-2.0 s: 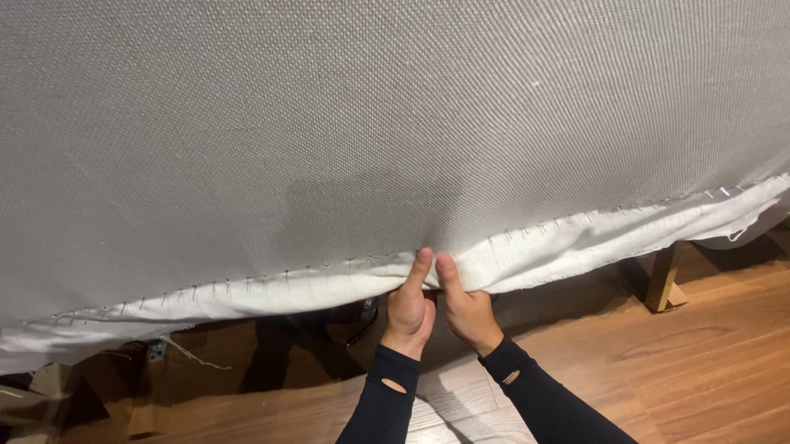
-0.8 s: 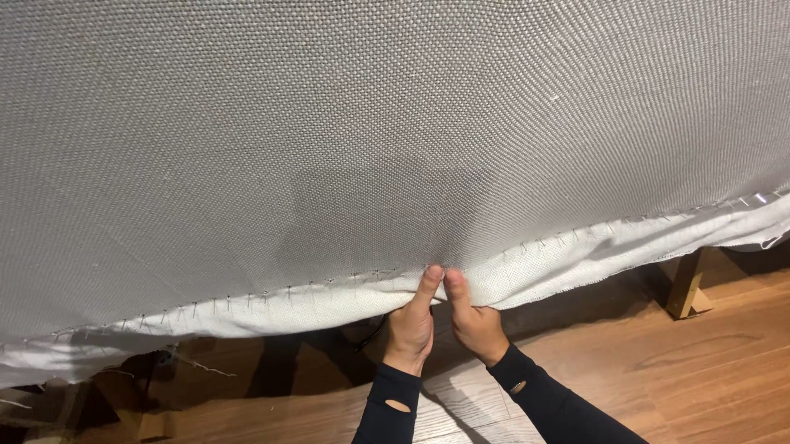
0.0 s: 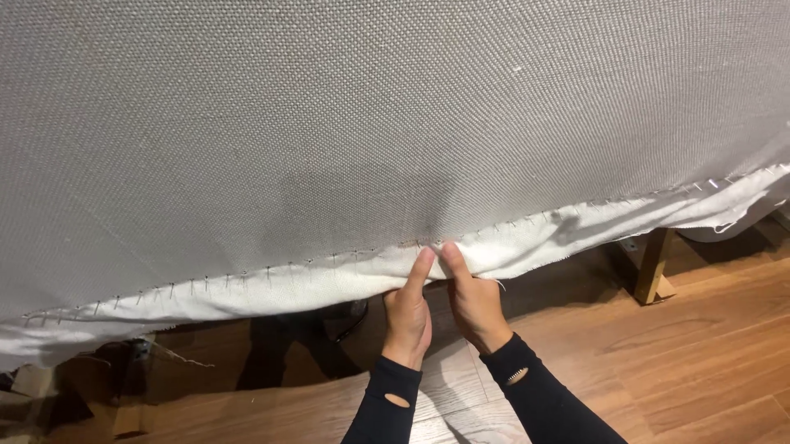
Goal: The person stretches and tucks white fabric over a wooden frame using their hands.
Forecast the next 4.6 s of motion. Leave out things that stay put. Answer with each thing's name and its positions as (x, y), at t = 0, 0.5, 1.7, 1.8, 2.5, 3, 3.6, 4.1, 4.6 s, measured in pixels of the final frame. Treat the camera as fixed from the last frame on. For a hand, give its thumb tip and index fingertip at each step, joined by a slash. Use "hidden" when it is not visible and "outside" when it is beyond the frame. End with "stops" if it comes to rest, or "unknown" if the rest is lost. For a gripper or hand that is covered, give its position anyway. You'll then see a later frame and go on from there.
left hand: (426, 258)/(424, 242) (433, 241)/(434, 225) (429, 249)/(420, 228) (430, 251)/(420, 230) (430, 254)/(431, 245) (432, 254)/(435, 244) (435, 253)/(439, 248) (439, 249)/(432, 238) (437, 248)/(426, 239)
right hand: (453, 249)/(440, 244) (451, 250)/(434, 249) (447, 258)/(431, 261) (447, 259)/(431, 263) (448, 261)/(433, 271) (448, 259)/(432, 262) (450, 258)/(436, 256) (454, 255)/(438, 249) (451, 254)/(450, 278)

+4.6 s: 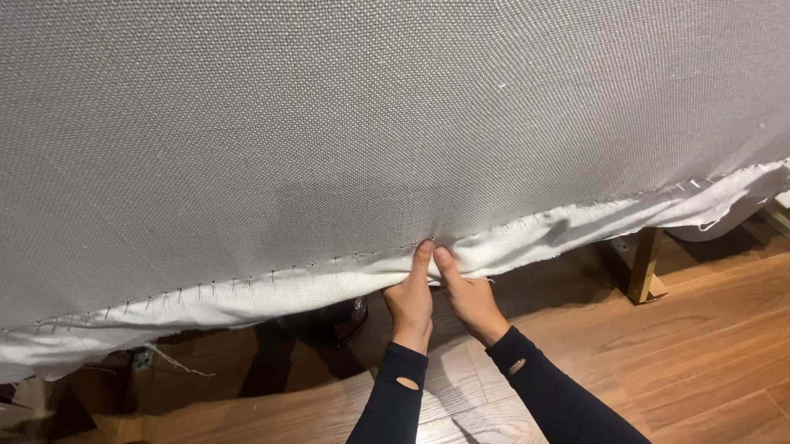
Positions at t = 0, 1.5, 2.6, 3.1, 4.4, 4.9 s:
white fabric: (393, 269) (403, 271) (403, 271) (403, 271) (431, 263) (424, 273)
left hand: (428, 248)/(417, 240) (414, 151)/(401, 74) (268, 14)/outside (375, 161)/(383, 76) (413, 261)/(408, 241) (403, 259)/(399, 243)
right hand: (442, 254)/(441, 278) (423, 141)/(472, 61) (419, 96)/(474, 14) (473, 135)/(514, 66) (454, 248)/(446, 264) (433, 259)/(434, 244)

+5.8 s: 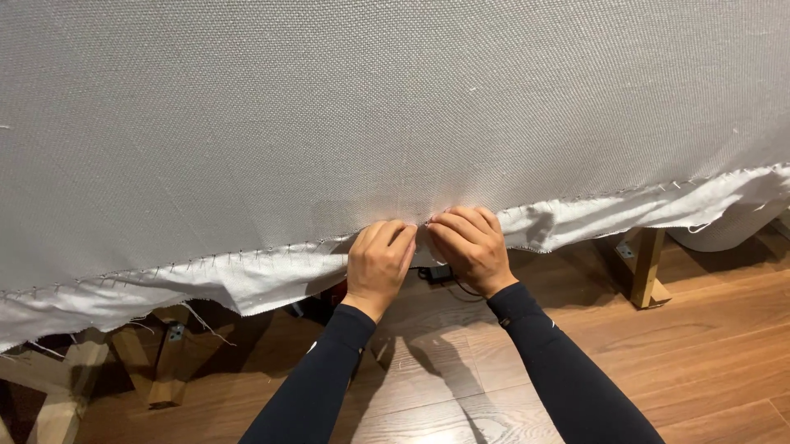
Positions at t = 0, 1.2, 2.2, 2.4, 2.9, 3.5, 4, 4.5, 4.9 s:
white fabric: (417, 244) (298, 279) stops
left hand: (413, 236)/(413, 226) (510, 265)/(479, 195) (449, 301)/(487, 235) (426, 260)/(448, 323) (468, 241)/(451, 268) (436, 224)/(457, 235) (384, 196)/(416, 203) (456, 246)/(514, 286) (519, 321)/(537, 307)
right hand: (433, 237)/(431, 223) (473, 224)/(500, 174) (494, 215)/(420, 252) (480, 191)/(409, 199) (434, 211)/(448, 202) (402, 239)/(397, 223) (526, 193)/(420, 173) (527, 259)/(492, 252) (529, 285)/(533, 274)

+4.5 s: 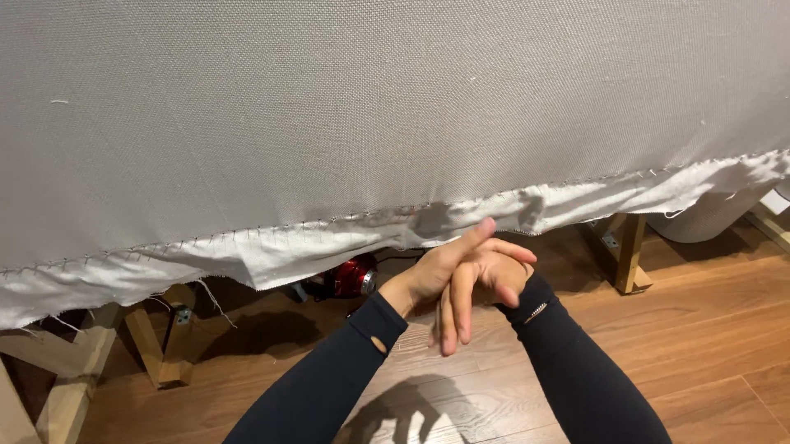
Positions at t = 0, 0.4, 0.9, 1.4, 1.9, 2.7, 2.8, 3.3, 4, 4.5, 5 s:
white fabric: (401, 229) (401, 229) (401, 229) (401, 229) (401, 229) (401, 229) (401, 229) (424, 228) (421, 231) (422, 224) (417, 223)
left hand: (481, 218)/(529, 261) (537, 289)/(551, 279) (467, 230)/(514, 255) (470, 241)/(467, 249) (470, 271)/(443, 281) (412, 203)/(440, 229) (392, 193)/(434, 224) (411, 230)/(401, 226) (413, 216)/(410, 212) (414, 212)/(411, 206) (414, 208)/(409, 203)
right hand: (533, 244)/(501, 237) (531, 273)/(535, 262) (480, 304)/(470, 328) (428, 311)/(430, 289) (425, 275)/(439, 247) (475, 248)/(464, 251) (475, 247)/(463, 254) (449, 232)/(440, 239) (432, 211)/(419, 220) (437, 218)/(421, 236) (429, 233)/(420, 230)

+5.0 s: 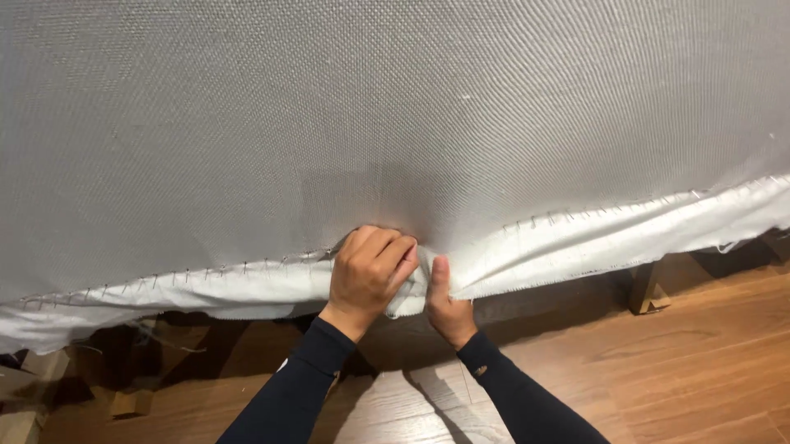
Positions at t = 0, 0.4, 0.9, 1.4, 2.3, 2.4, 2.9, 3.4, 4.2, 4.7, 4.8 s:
white fabric: (420, 276) (424, 281) (460, 278) (407, 271) (391, 272) (390, 272) (394, 276) (395, 268) stops
left hand: (417, 249)/(411, 243) (419, 249)/(413, 244) (434, 259)/(431, 246) (413, 293)/(404, 294) (413, 256)/(410, 238) (412, 258)/(410, 240) (423, 258)/(421, 251) (420, 248)/(405, 234) (425, 253)/(425, 237) (422, 248)/(416, 230) (423, 248)/(418, 233)
right hand: (436, 266)/(427, 259) (440, 269)/(429, 286) (441, 268)/(424, 279) (435, 259)/(422, 270) (430, 272)/(418, 267) (429, 274)/(417, 268) (428, 271)/(415, 273) (462, 255)/(445, 252) (451, 252)/(439, 254) (450, 250)/(440, 247) (449, 248)/(440, 244)

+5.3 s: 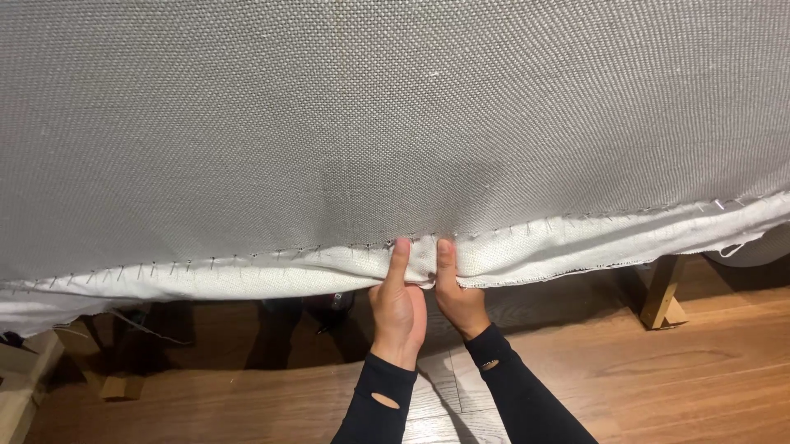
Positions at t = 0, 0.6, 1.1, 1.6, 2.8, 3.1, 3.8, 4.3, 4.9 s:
right hand: (441, 248)/(428, 248) (428, 252)/(421, 243) (432, 260)/(421, 260) (438, 264)/(428, 270) (427, 255)/(421, 249) (435, 260)/(424, 253) (427, 259)/(430, 245) (424, 258)/(427, 243) (435, 258)/(432, 246)

